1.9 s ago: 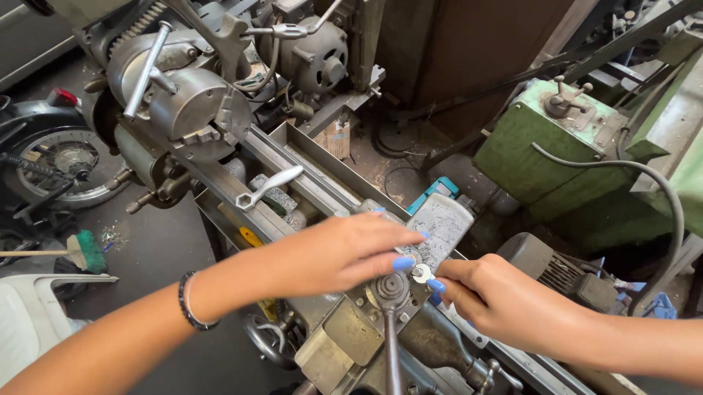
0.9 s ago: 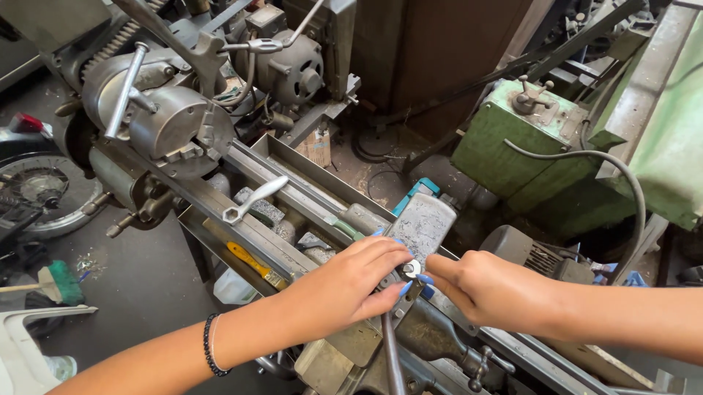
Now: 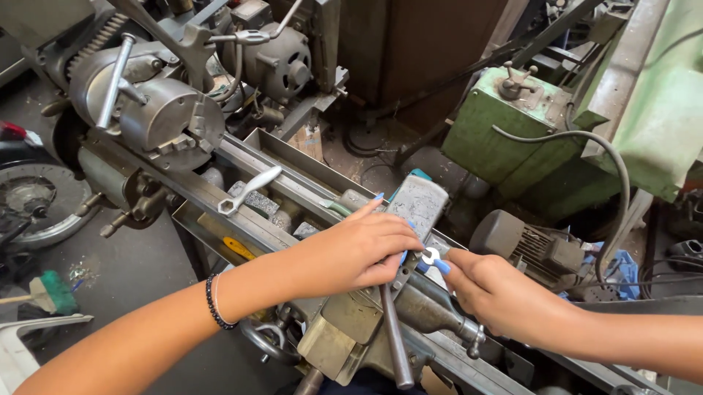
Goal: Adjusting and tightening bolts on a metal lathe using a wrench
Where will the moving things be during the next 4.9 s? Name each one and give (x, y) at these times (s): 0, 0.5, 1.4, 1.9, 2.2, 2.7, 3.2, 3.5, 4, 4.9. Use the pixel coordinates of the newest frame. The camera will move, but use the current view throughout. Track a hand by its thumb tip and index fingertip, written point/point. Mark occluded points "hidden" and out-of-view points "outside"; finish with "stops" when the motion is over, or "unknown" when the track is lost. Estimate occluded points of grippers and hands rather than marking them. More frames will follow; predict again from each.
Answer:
small silver combination wrench: (442, 266) (453, 315) (428, 229) (403, 188) (395, 177) (432, 236) (412, 250) (417, 263) outside (518, 343)
left hand: (399, 262)/(419, 251) (398, 263)/(419, 250) (393, 267)/(407, 234) (382, 274)/(383, 218) (380, 280)/(382, 210) (366, 260)/(380, 220) (244, 313)/(262, 274) (239, 300)/(255, 276) (221, 326)/(238, 301) (349, 306)/(369, 235)
right hand: (440, 268)/(459, 292) (426, 268)/(432, 297) (426, 248)/(424, 236) (410, 236)/(406, 226) (409, 231)/(408, 222) (409, 244)/(439, 255) (406, 251)/(428, 267) (411, 272)/(423, 263) (493, 389)/(478, 392) (505, 336)/(502, 338)

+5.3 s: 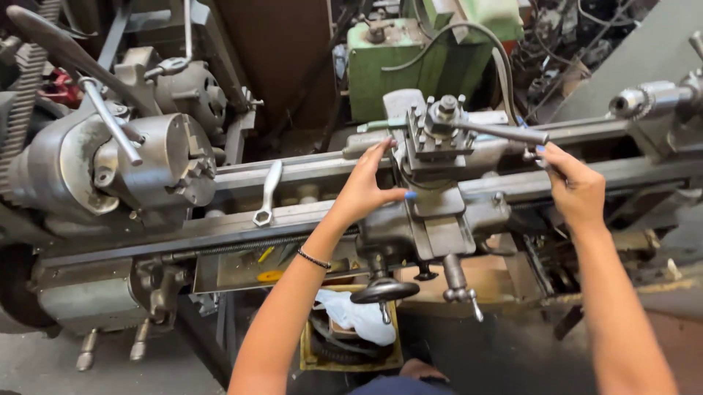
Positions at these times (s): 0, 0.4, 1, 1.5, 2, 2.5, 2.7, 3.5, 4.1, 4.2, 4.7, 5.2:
small silver combination wrench: (547, 166) (542, 161) (535, 167) (550, 134) (539, 171) (557, 139) (542, 138) (552, 135) (569, 166) (566, 162) (560, 135) (585, 108)
left hand: (411, 193)/(391, 137) (395, 191)/(380, 150) (425, 180)/(399, 141) (428, 183)/(404, 134) (428, 182)/(402, 133) (423, 177)/(398, 134) (432, 181)/(406, 133) (428, 181)/(403, 136) (411, 191)/(401, 139) (409, 187)/(400, 140) (409, 193)/(396, 144) (370, 138)/(367, 111)
right hand: (548, 163)/(541, 152) (539, 157)/(532, 149) (532, 159)/(528, 154) (534, 128)/(527, 129) (534, 155)/(527, 161) (537, 128)/(529, 136) (530, 132)/(524, 137) (534, 122)/(535, 143) (538, 149)/(549, 172) (538, 145)/(551, 161) (532, 110)/(539, 144) (543, 129)/(549, 136)

